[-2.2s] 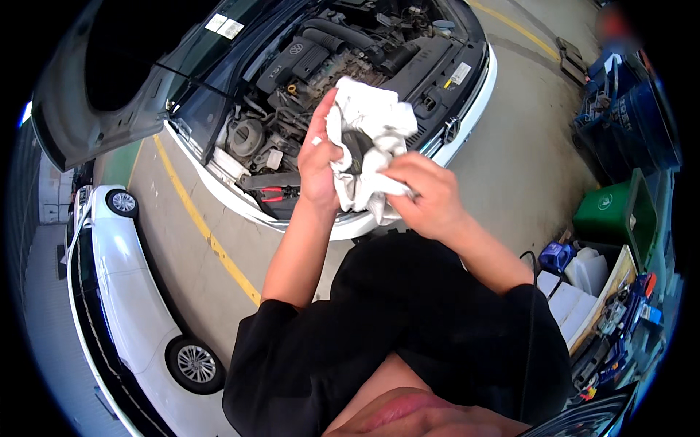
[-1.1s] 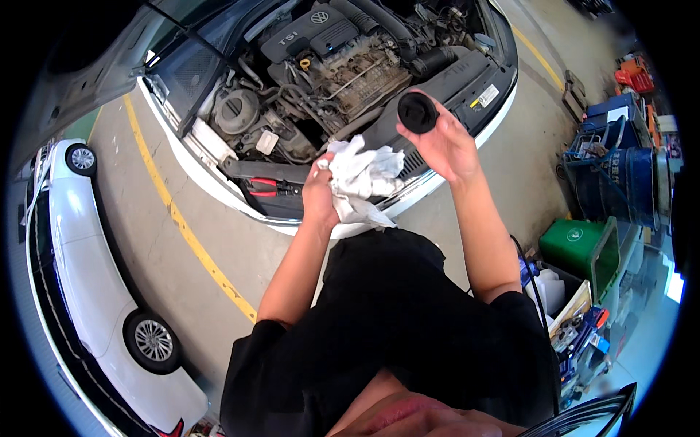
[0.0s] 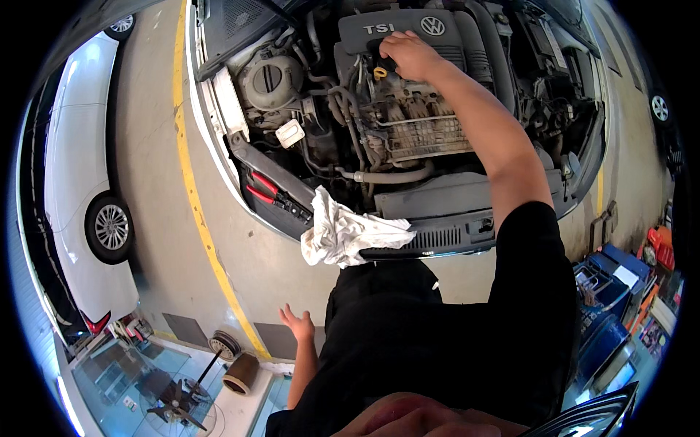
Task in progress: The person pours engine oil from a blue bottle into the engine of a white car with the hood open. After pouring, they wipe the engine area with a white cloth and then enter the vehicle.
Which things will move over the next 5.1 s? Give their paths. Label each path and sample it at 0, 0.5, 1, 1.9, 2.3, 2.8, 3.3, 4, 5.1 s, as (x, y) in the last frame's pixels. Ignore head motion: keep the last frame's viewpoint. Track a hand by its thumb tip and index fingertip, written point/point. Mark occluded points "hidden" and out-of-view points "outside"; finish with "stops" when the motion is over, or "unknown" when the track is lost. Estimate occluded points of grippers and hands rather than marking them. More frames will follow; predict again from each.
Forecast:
white cloth: (348, 233) (348, 233) (348, 233) (353, 221) (350, 215) (366, 210) (411, 64) (423, 89) (431, 302)
left hand: (306, 312)/(285, 303) (314, 320)/(293, 312) (316, 321)/(296, 314) (336, 245)/(324, 237) (349, 252)/(339, 239) (366, 259)/(380, 234) (312, 289)/(309, 274) (308, 324)/(306, 315) (298, 275)/(308, 273)
right hand: (405, 64)/(387, 54) (397, 65)/(382, 56) (391, 65)/(378, 52) (384, 67)/(387, 58) (387, 234)/(382, 221) (377, 230)/(382, 207) (413, 81)/(419, 61) (432, 99)/(429, 81) (442, 331)/(458, 320)

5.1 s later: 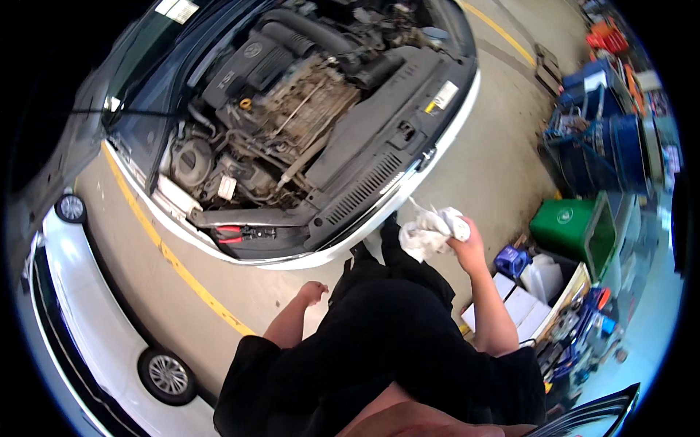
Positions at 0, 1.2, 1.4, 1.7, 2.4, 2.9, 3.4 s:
white cloth: (431, 231) (610, 237) hidden hidden hidden hidden hidden
left hand: (319, 296)/(327, 290) (409, 210)/(404, 197) (426, 187)/(419, 181) (472, 135)/(464, 127) (493, 49)/(488, 50) outside outside
right hand: (449, 240)/(454, 219) (565, 292)/(561, 287) (514, 256)/(514, 256) (551, 183)/(548, 183) (510, 29)/(507, 31) outside outside

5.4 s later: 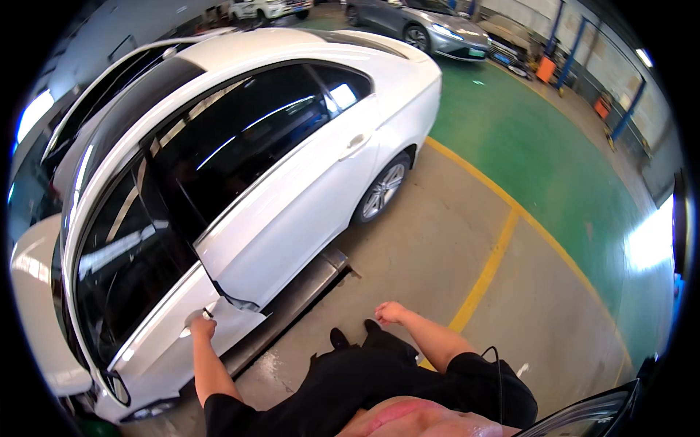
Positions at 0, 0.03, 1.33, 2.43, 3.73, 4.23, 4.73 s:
white car's driver door: (153, 306) (161, 314) (186, 422) (155, 359) stops
left hand: (215, 322)/(209, 319) (219, 330)/(214, 326) outside (234, 346)/(235, 349) (201, 328)/(203, 333) stops
right hand: (376, 313)/(374, 311) (377, 311)/(376, 310) (191, 355)/(191, 357) (174, 315)/(178, 323) (153, 215)/(153, 218) (125, 266)/(125, 270) (125, 269)/(122, 271)

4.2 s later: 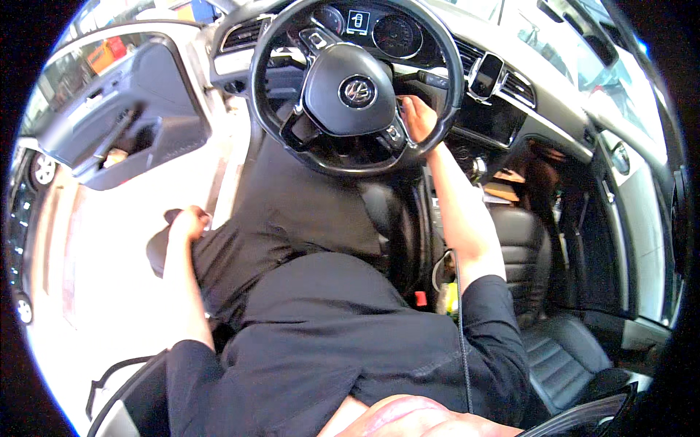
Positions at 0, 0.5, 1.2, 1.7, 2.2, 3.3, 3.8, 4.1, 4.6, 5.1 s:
ignition key: (400, 104) (401, 98) (385, 100) (378, 99) (381, 108) hidden hidden hidden hidden hidden
smartphone: hidden hidden hidden hidden hidden hidden (202, 279) (266, 188) (377, 180) (364, 196)
left hand: (205, 221)/(201, 218) (207, 219)/(204, 218) (205, 197)/(198, 185) (208, 301)/(211, 289) (216, 302)/(222, 299) (206, 316)/(189, 297) (169, 275)/(173, 267) (264, 229)/(274, 192) (377, 229)/(388, 184) (361, 226)/(370, 189)
right hand: (401, 99)/(396, 98) (397, 97)/(400, 90) (383, 104)/(389, 101) (376, 104)/(382, 106) (380, 120)/(380, 102) (391, 125)/(388, 114) (403, 126)/(393, 110) (425, 144)/(424, 128) (406, 202)/(398, 129) (385, 200)/(367, 147)

